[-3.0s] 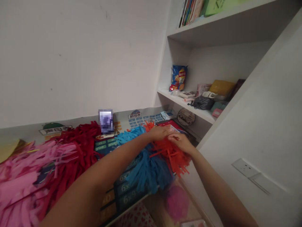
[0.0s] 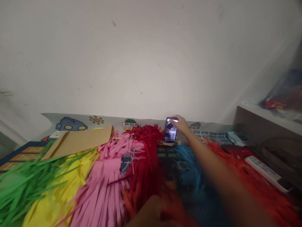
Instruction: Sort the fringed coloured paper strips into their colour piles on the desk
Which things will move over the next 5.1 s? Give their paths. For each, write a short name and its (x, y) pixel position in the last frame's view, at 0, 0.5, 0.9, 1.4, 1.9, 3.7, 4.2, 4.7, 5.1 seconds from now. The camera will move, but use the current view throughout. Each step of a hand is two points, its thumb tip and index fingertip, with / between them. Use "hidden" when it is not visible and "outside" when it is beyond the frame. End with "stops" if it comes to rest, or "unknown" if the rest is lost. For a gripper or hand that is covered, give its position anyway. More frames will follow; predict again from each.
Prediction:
orange fringed paper sheet: (169, 209) (173, 208) (173, 206) (174, 205) (174, 206) hidden hidden hidden (180, 218)
pile of blue fringed paper: (198, 183) (198, 183) (198, 183) (198, 183) (198, 183) (198, 183) (216, 188) (216, 190) (220, 191)
left hand: outside/(186, 226) (188, 222)/(189, 224) (187, 221)/outside (187, 214)/outside (186, 222)/outside unknown
right hand: (170, 120)/(171, 118) (176, 123)/(175, 123) (170, 138)/(173, 131) (168, 139)/(173, 130) (172, 134)/(174, 130) (194, 203)/(190, 186) (209, 181)/(201, 173) (210, 183)/(204, 172) (197, 210)/(192, 199)

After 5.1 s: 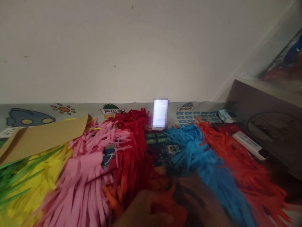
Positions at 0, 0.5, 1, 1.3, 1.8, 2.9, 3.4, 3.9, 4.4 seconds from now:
orange fringed paper sheet: (168, 208) (170, 210) (170, 211) (170, 212) (171, 212) (171, 212) (170, 211) (167, 222) outside
left hand: (171, 223)/(173, 218) (172, 224)/(172, 218) (174, 222)/(173, 222) (175, 222)/(173, 223) (175, 222)/(174, 221) (172, 223)/(172, 217) (171, 223)/(173, 214) (176, 210)/(166, 222) (177, 206)/(159, 213)
right hand: (185, 196)/(180, 185) (178, 210)/(173, 200) (178, 207)/(173, 199) (178, 206)/(173, 200) (177, 206)/(173, 198) (177, 205)/(173, 199) (177, 203)/(173, 199) stops

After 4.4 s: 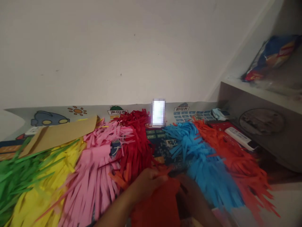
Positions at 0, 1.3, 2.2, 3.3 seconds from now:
orange fringed paper sheet: (158, 203) (160, 204) (161, 204) (164, 188)
left hand: (170, 176)/(157, 187) (171, 181)/(158, 189) (172, 181)/(160, 191) (170, 184)/(168, 197)
right hand: (175, 184)/(170, 182) (175, 184)/(170, 183) (174, 184)/(170, 182) (153, 123)/(163, 113)

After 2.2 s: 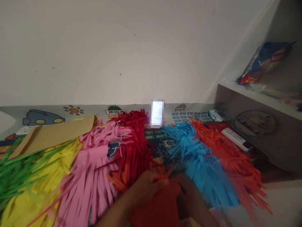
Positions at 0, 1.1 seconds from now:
orange fringed paper sheet: (159, 205) (163, 188)
left hand: (171, 182)/(159, 192) (169, 184)/(167, 198)
right hand: (173, 185)/(168, 183) (152, 124)/(162, 114)

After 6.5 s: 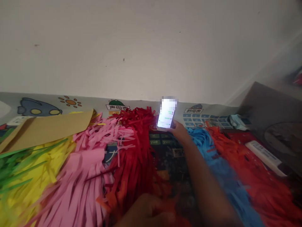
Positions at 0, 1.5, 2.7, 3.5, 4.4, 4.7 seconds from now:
left hand: (181, 217)/outside (183, 218)/outside (177, 225)/outside (175, 222)/(178, 213) (190, 217)/(192, 199) outside/(182, 216)

